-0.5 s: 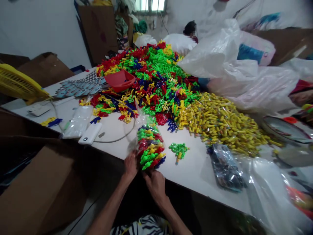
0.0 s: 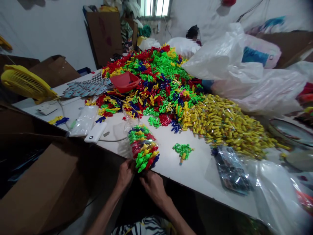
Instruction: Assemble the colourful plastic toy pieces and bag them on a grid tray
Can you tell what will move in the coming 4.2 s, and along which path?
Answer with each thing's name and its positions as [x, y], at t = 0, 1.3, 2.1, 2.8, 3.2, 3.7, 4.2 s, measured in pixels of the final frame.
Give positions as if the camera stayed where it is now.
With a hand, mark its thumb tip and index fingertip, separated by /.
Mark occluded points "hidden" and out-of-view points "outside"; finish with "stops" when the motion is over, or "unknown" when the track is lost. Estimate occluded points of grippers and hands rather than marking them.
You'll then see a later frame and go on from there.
grid tray filled with colourful toys: [144, 150] [148, 130] [162, 136] [172, 133] [175, 132] [173, 132] [175, 137]
clear plastic bag: [137, 133] [137, 125] [143, 127] [154, 121] [155, 114] stops
left hand: [135, 164]/[137, 165] [137, 144]/[136, 142] [138, 141]/[139, 135] [147, 135]/[145, 128] [156, 134]/[154, 131] [148, 133]/[148, 131] [145, 128]/[147, 127]

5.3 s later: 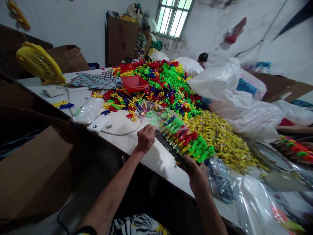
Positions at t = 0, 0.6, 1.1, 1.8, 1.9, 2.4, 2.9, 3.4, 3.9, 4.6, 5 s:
grid tray filled with colourful toys: [184, 140] [188, 146] [185, 144] [190, 154] [190, 153] [192, 154] [194, 150] [182, 149] [173, 159] [172, 156] [174, 156]
clear plastic bag: [162, 119] [164, 126] [163, 126] [163, 131] [162, 129] [166, 126] [165, 125] [158, 129] [148, 138] [147, 137] [151, 136]
left hand: [153, 130]/[156, 129] [153, 136]/[159, 135] [153, 134]/[156, 133] [161, 139]/[159, 141] [159, 137]/[158, 138] [158, 137]/[160, 140] [160, 137]/[157, 134] [151, 135]/[151, 135] [151, 147]/[148, 147] [145, 141]/[145, 142] [151, 151]/[149, 150]
right hand: [184, 154]/[184, 153] [190, 161]/[191, 158] [187, 160]/[188, 157] [195, 167]/[193, 165] [196, 168]/[193, 165] [195, 167]/[192, 165] [199, 169]/[196, 168] [187, 166]/[186, 162] [173, 175]/[177, 170] [173, 172]/[175, 168] [173, 171]/[176, 168]

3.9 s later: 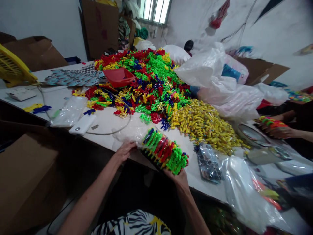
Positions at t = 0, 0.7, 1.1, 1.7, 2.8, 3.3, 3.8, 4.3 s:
clear plastic bag: [137, 134] [137, 133] [141, 132] [140, 131] [145, 134] [145, 128] [142, 130] [138, 130]
left hand: [141, 143]/[138, 143] [136, 137]/[136, 139] [142, 146]/[140, 146] [134, 140]/[136, 141] [143, 144]/[143, 139] [142, 132]/[142, 133] [139, 141]/[140, 140] [135, 146]/[137, 146]
right hand: [165, 167]/[169, 162] [164, 165]/[167, 160] [164, 164]/[168, 159] [166, 162]/[170, 158] [167, 166]/[169, 159] [166, 165]/[168, 159] [167, 161]/[169, 156] [161, 164]/[165, 157]

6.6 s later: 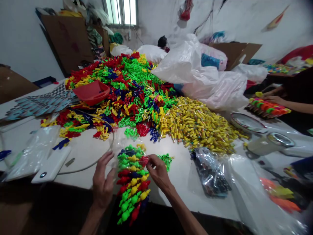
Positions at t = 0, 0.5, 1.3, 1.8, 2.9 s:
grid tray filled with colourful toys: [133, 183] [128, 189] [139, 176] [138, 178] [139, 175]
clear plastic bag: [127, 147] [131, 143] [134, 144] stops
left hand: [116, 165]/[117, 153] [136, 168]/[141, 152] [137, 168]/[144, 150] stops
right hand: [148, 164]/[144, 165] [151, 165]/[145, 159] [139, 156]/[135, 153] [141, 152]/[139, 152] [140, 153]/[141, 154]

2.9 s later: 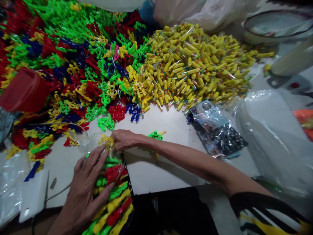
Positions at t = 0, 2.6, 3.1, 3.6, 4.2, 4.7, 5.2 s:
grid tray filled with colourful toys: [108, 194] [119, 187] [113, 186] [131, 218] [126, 232] outside outside
clear plastic bag: [98, 145] [104, 146] [100, 169] [119, 180] [114, 189] [105, 190] [108, 206]
right hand: [115, 150]/[118, 149] [126, 155]/[126, 156] [122, 170]/[126, 173] [128, 169]/[131, 173] [128, 187]/[136, 189] [125, 194]/[135, 195] [136, 220]/[140, 224]

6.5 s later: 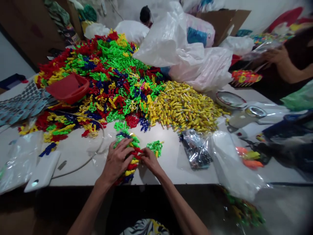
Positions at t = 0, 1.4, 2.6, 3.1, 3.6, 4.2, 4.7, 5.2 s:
grid tray filled with colourful toys: [127, 159] [126, 156] [124, 156] [125, 155] [122, 154] [119, 159] stops
clear plastic bag: [117, 140] [117, 140] [114, 140] [117, 139] [113, 139] [111, 141] [109, 143] [108, 144]
left hand: [133, 152]/[136, 150] [128, 166]/[133, 162] [126, 164]/[134, 153] [126, 164]/[135, 153] [128, 164]/[134, 152] [107, 144]/[108, 136] [108, 147]/[110, 147] [107, 150]/[110, 147]
right hand: [141, 156]/[138, 154] [136, 160]/[131, 159] [134, 150]/[133, 144] [136, 149]/[135, 145] [132, 151]/[130, 150] [135, 147]/[132, 148] [135, 143]/[135, 145] [133, 143]/[133, 142]

